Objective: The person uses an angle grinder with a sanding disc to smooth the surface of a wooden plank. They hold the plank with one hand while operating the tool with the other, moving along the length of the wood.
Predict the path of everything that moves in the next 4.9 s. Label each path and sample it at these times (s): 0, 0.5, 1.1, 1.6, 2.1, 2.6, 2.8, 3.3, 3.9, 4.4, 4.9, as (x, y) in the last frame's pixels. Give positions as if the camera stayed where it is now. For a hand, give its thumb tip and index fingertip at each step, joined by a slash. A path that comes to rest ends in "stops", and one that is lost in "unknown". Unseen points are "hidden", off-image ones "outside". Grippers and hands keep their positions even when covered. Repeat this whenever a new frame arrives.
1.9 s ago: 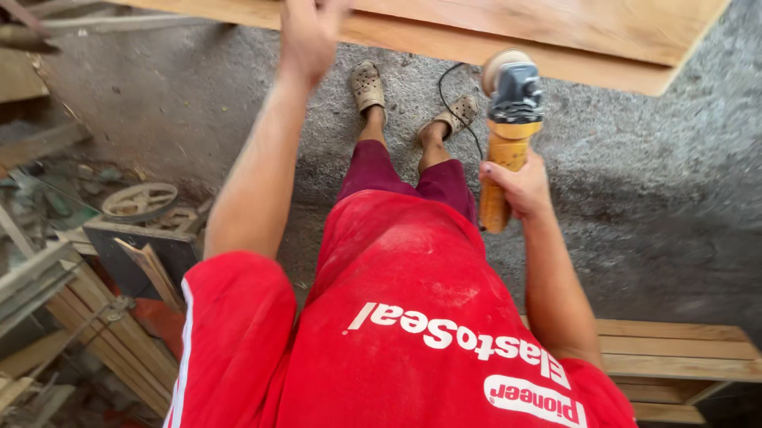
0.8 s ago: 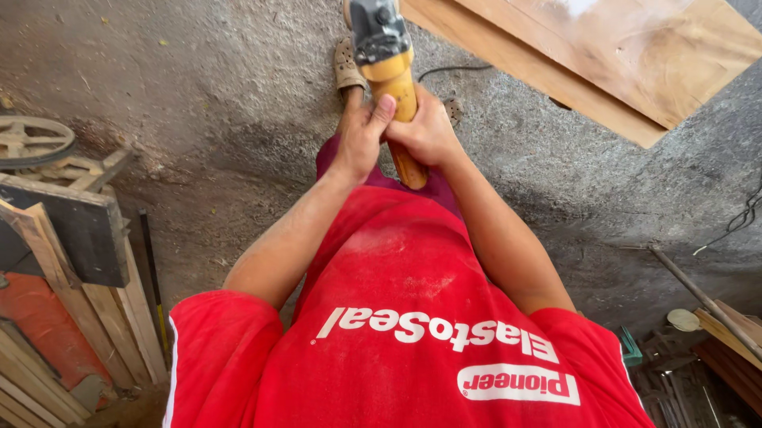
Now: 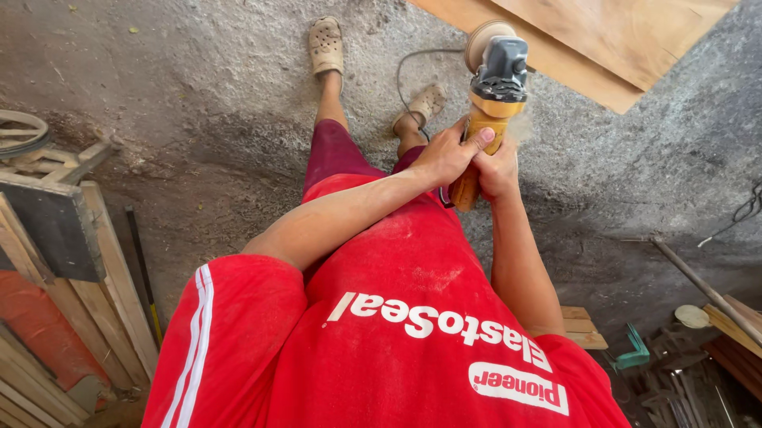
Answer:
yellow angle grinder with sanding disc: (491, 113) (412, 83) (515, 118) (408, 70) (381, 62) (466, 102) (499, 121) (442, 88) (491, 98) (450, 77) (548, 131)
left hand: (488, 133)/(480, 118) (408, 96)/(422, 94) (511, 133)/(497, 125) (404, 88)/(421, 91) (374, 81)/(396, 82) (466, 121)/(464, 122) (500, 136)/(491, 137) (443, 102)/(446, 102) (482, 116)/(470, 116) (446, 90)/(448, 96) (548, 141)/(526, 144)
right hand: (471, 141)/(472, 122) (400, 115)/(414, 95) (493, 142)/(492, 128) (398, 111)/(407, 93) (373, 103)/(387, 83) (451, 134)/(461, 118) (484, 147)/(489, 130) (434, 123)/(438, 105) (470, 125)/(475, 108) (439, 108)/(448, 92) (533, 151)/(536, 136)

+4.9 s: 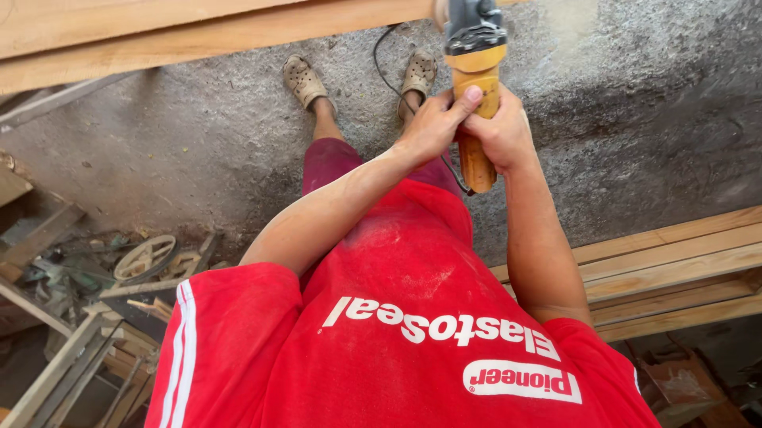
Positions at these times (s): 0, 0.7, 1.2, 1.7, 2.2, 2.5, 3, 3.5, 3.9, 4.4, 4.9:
yellow angle grinder with sanding disc: (475, 77) (519, 77) (514, 79) (525, 76) (500, 85) (509, 73) (396, 98) (449, 80) (393, 91) (451, 91) (262, 132)
left hand: (474, 92)/(474, 97) (517, 91)/(510, 93) (509, 99)/(490, 104) (519, 95)/(499, 100) (503, 98)/(495, 97) (506, 91)/(497, 95) (393, 116)/(403, 113) (444, 100)/(441, 95) (392, 110)/(403, 110) (453, 107)/(453, 98) (260, 153)/(294, 136)
right hand: (460, 114)/(464, 91) (509, 112)/(513, 85) (498, 116)/(502, 95) (511, 110)/(515, 86) (494, 116)/(502, 88) (501, 111)/(508, 85) (393, 132)/(400, 104) (430, 113)/(433, 90) (389, 127)/(399, 98) (436, 127)/(433, 104) (273, 167)/(283, 137)

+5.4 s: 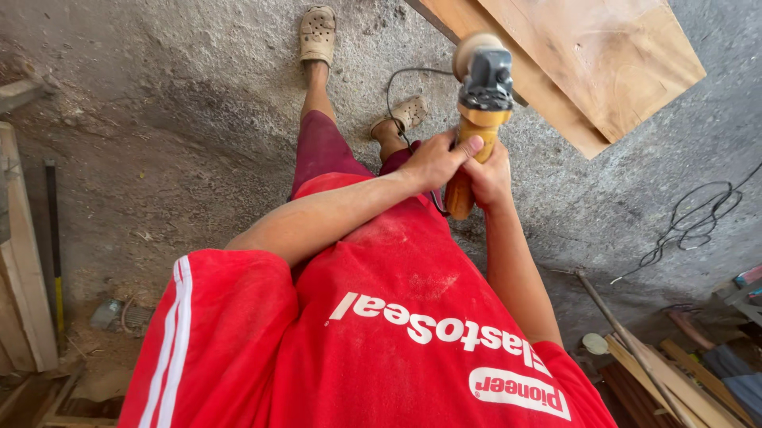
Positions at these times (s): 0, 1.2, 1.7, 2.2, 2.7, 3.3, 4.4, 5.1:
yellow angle grinder with sanding disc: (480, 122) (462, 104) (429, 76) (369, 32) (429, 90) (441, 89) (483, 115) (297, 42)
left hand: (478, 142)/(473, 135) (461, 121)/(457, 113) (430, 92)/(435, 97) (363, 44)/(385, 56) (427, 103)/(429, 106) (440, 107)/(443, 109) (483, 130)/(477, 133) (293, 61)/(321, 65)
right hand: (459, 152)/(464, 139) (440, 132)/(446, 116) (412, 109)/(422, 90) (357, 71)/(372, 55) (410, 120)/(418, 102) (426, 123)/(434, 104) (465, 137)/(468, 126) (277, 83)/(297, 54)

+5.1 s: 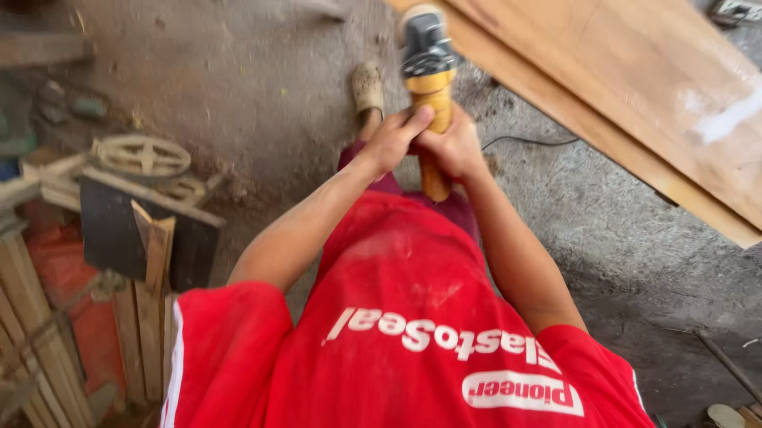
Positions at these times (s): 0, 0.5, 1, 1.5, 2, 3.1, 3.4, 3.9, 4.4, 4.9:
yellow angle grinder with sanding disc: (430, 95) (461, 111) (415, 81) (494, 124) (409, 75) (494, 127) (403, 76) (454, 102) (422, 85) (495, 122)
left hand: (427, 109)/(440, 113) (456, 121)/(461, 129) (411, 93)/(428, 105) (493, 135)/(491, 141) (402, 86)/(425, 98) (493, 138)/(486, 146) (397, 87)/(421, 100) (454, 113)/(458, 125) (421, 92)/(429, 105) (495, 131)/(487, 138)
right hand: (414, 126)/(427, 104) (443, 136)/(452, 126) (405, 113)/(417, 101) (476, 149)/(481, 140) (396, 107)/(410, 95) (475, 151)/(477, 140) (393, 110)/(403, 96) (437, 128)/(442, 117) (409, 109)/(421, 99) (477, 142)/(480, 133)

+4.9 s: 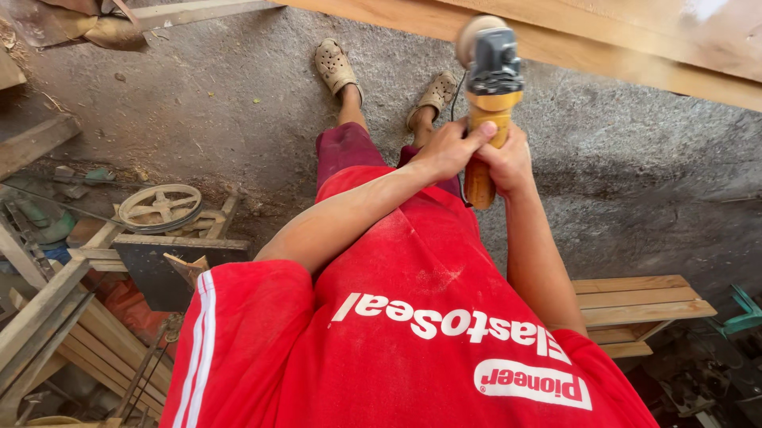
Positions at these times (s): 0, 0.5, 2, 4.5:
yellow angle grinder with sanding disc: (489, 111) (391, 77) (517, 109) (626, 391)
black power cord: (455, 101) (455, 101) (455, 101) (571, 370)
left hand: (490, 126)/(486, 126) (389, 95)/(393, 86) (313, 26)/outside outside
right hand: (472, 142)/(476, 127) (387, 114)/(401, 97) (494, 133)/(500, 118) (624, 407)/(621, 379)

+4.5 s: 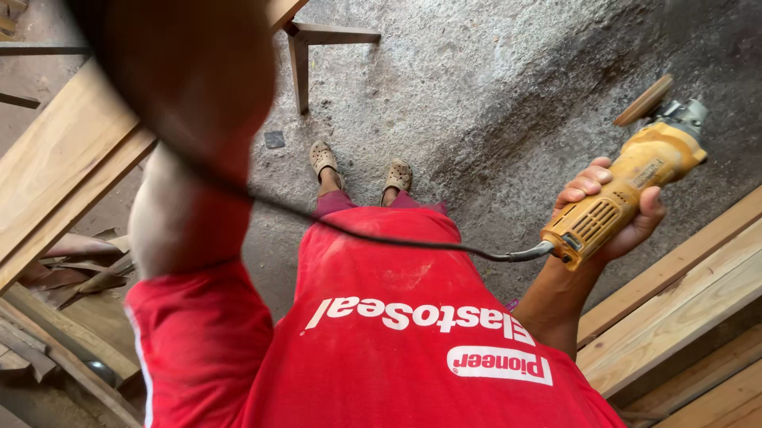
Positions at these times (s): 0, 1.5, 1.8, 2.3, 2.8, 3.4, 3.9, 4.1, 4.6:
yellow angle grinder with sanding disc: (631, 176) (436, 121) (415, 127) (424, 80) (435, 47) (284, 131) (232, 193) (207, 245) (186, 316)
black power cord: (345, 232) (341, 313) (323, 369) (282, 327) (275, 219) (267, 214) (236, 266) (240, 296) (207, 280)
left hand: (187, 0)/outside (314, 376)/(319, 366) (267, 416)/(271, 401) (219, 401)/(221, 389) (229, 226)/(231, 203) (354, 200)/(341, 179) (318, 243)/(288, 223) (290, 286)/(265, 272) (190, 339)/(204, 322)
right hand: (657, 194)/(606, 172) (439, 129)/(419, 131) (411, 143)/(392, 137) (425, 101)/(399, 91) (433, 74)/(416, 58) (303, 159)/(298, 147) (250, 215)/(250, 203) (221, 271)/(223, 255) (199, 341)/(200, 321)

